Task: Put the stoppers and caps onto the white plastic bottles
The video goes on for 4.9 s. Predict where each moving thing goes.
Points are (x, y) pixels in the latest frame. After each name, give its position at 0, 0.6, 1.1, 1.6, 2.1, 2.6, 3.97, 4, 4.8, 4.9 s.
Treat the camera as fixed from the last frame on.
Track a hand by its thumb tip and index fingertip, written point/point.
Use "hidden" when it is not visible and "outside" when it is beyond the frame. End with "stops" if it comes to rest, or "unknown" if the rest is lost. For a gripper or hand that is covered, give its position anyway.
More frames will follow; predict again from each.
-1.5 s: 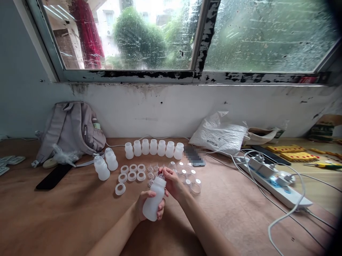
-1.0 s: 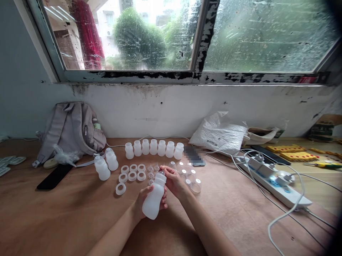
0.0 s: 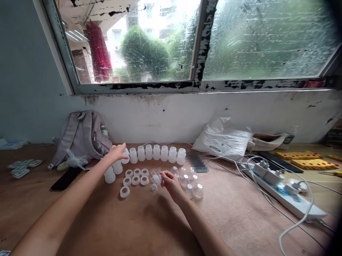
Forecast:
white screw ring: (157, 178) (157, 181) (158, 181) (156, 182) (147, 193) (146, 196) (143, 201) (143, 201) (135, 190) (136, 190)
clear nipple stopper: (160, 175) (160, 177) (161, 177) (159, 178) (149, 192) hidden (155, 192) (157, 189) (161, 186) (161, 186)
left hand: (129, 157)/(126, 150) (129, 161)/(128, 153) (130, 161)/(127, 152) (148, 181)/(147, 169) (146, 198)/(150, 190) (150, 202)/(150, 195) (150, 207)/(150, 198) (149, 206)/(150, 197) (137, 191)/(138, 182) (138, 191)/(138, 180)
right hand: (163, 173)/(161, 176) (162, 174)/(161, 176) (162, 174)/(161, 177) (160, 175)/(161, 180) (146, 198)/(148, 193) (149, 197)/(151, 198) (158, 194)/(156, 190) (158, 192)/(157, 188) (162, 188)/(162, 184) (162, 188)/(162, 184)

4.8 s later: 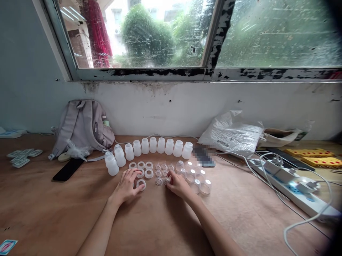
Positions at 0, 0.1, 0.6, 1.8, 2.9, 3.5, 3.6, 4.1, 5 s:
white plastic bottle: (120, 157) (120, 157) (120, 157) (130, 147) (167, 197) (157, 184) (153, 181) (155, 181) (163, 194)
white screw ring: (118, 149) (118, 149) (118, 149) (124, 140) (171, 177) (158, 167) (153, 165) (153, 165) (167, 175)
clear nipple stopper: hidden hidden hidden hidden hidden (158, 160) (153, 157) (152, 159) (169, 171)
clear dome cap: (117, 146) (117, 146) (117, 146) (122, 138) (174, 170) (182, 165) (182, 165) (188, 185) (186, 182)
left hand: (142, 185)/(143, 175) (143, 184)/(143, 173) (141, 180)/(143, 172) (130, 143)/(124, 138) (171, 193)/(176, 193) (157, 177)/(164, 178) (153, 174)/(160, 174) (156, 174)/(161, 173) (171, 196)/(170, 192)
right hand: (168, 182)/(168, 178) (168, 182)/(168, 178) (167, 182)/(168, 178) (167, 172)/(167, 173) (169, 170)/(167, 172) (182, 161)/(177, 163) (179, 164)/(177, 161) (184, 183)/(185, 180) (160, 172)/(163, 173)

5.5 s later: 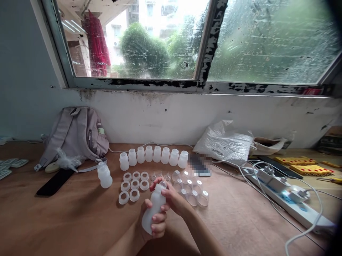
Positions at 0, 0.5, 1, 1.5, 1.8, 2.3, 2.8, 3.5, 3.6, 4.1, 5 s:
white plastic bottle: (153, 212) (155, 205) (156, 205) (153, 214) (145, 201) (118, 166) (116, 169) stops
white screw ring: (161, 188) (165, 183) (169, 184) (170, 191) (171, 191) (171, 191) (168, 192) (163, 191) (163, 189) (158, 195) (150, 200)
clear nipple stopper: (162, 183) (167, 178) (169, 179) (167, 181) (169, 181) (168, 182) (166, 182) (164, 183) (164, 182) (160, 191) (171, 184)
left hand: (152, 200)/(160, 209) (155, 196)/(168, 200) (154, 187)/(171, 195) (156, 199)/(164, 202) (149, 193)/(148, 184) (123, 160)/(119, 154) (120, 164)/(116, 160) (163, 195)/(160, 178) (164, 195)/(161, 181) (161, 201)/(160, 189) (152, 205)/(153, 194)
right hand: (161, 191)/(158, 185) (169, 177)/(168, 181) (171, 178)/(167, 179) (169, 181)/(165, 179) (172, 178)/(168, 175) (170, 179)/(166, 176) (168, 180)/(164, 179) (167, 180)/(165, 182) (165, 181)/(164, 183) (160, 189)/(161, 194) (171, 184)/(170, 183)

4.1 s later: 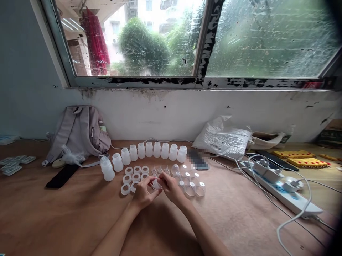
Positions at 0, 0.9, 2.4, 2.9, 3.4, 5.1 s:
white plastic bottle: (107, 170) (107, 170) (107, 168) (131, 170) (156, 203) (155, 201)
white screw ring: (156, 184) (150, 189) (144, 187) stops
white screw ring: (105, 161) (105, 161) (105, 161) (132, 159) (163, 184) (161, 183)
clear nipple stopper: (159, 181) (170, 176) hidden hidden hidden hidden
clear dome cap: (104, 158) (104, 158) (104, 158) (131, 154) (165, 176) (201, 161)
left hand: (160, 190)/(159, 180) (152, 195)/(153, 185) (116, 167)/(102, 166) (136, 173)/(133, 169) (159, 197)/(167, 201) (159, 198)/(165, 194)
right hand: (159, 180)/(160, 184) (170, 176)/(169, 175) (161, 181)/(159, 184) (152, 186)/(149, 182) (161, 174)/(159, 177) (198, 163)/(200, 162)

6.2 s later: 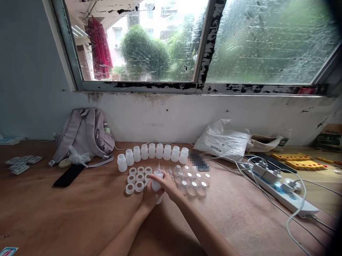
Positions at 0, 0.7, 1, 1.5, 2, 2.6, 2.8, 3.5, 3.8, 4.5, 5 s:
white plastic bottle: (158, 191) (157, 204) (157, 198) (157, 192) (113, 170) stops
white screw ring: (158, 176) (163, 177) (164, 175) (165, 172) (164, 173) (161, 175) (157, 178) (149, 191) (140, 190) (122, 182) (122, 180)
clear nipple stopper: (159, 167) (164, 172) (166, 171) (169, 169) (167, 170) (164, 172) (160, 175) (152, 188) (156, 183) (161, 174) (166, 159)
left hand: (165, 189)/(162, 182) (155, 196)/(162, 202) (157, 195)/(165, 197) (157, 185)/(165, 183) (120, 170)/(113, 165) (126, 174)/(117, 165) (151, 186)/(147, 172) (150, 197)/(150, 187) (142, 194)/(141, 187) (123, 185)/(120, 188) (123, 187)/(123, 188)
right hand: (152, 176)/(153, 176) (166, 184)/(153, 176) (167, 167)/(163, 171) (171, 166)/(168, 166) (170, 168)/(167, 167) (167, 169)/(164, 170) (163, 173)/(160, 173) (151, 187)/(153, 189) (155, 183)/(154, 181) (162, 176)/(160, 173) (168, 160)/(167, 158)

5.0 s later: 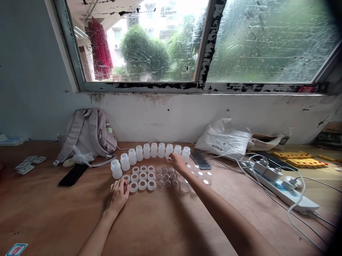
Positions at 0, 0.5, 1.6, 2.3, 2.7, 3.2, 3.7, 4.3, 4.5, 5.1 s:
white screw ring: (152, 185) (152, 185) (153, 185) (157, 187) (158, 191) (158, 191) (160, 190) (164, 188) stops
clear nipple stopper: (168, 158) (168, 159) (171, 164) stops
clear nipple stopper: (161, 183) (161, 183) (160, 183) (161, 187) (158, 190) (159, 190) (159, 187) (164, 187) stops
left hand: (127, 186)/(127, 187) (124, 190)/(129, 189) (156, 186)/(154, 182) (158, 189)/(158, 183) (160, 195)/(161, 187) (160, 195)/(161, 187) (158, 183)/(160, 185) (162, 191)/(165, 186) (162, 193)/(165, 187) (160, 190)/(165, 185)
right hand: (170, 159)/(169, 157) (168, 159)/(166, 161) (164, 187)/(158, 181) (168, 192)/(162, 190) (169, 188)/(164, 187) (168, 189)/(163, 188) (165, 191)/(161, 188) (166, 190)/(167, 189) stops

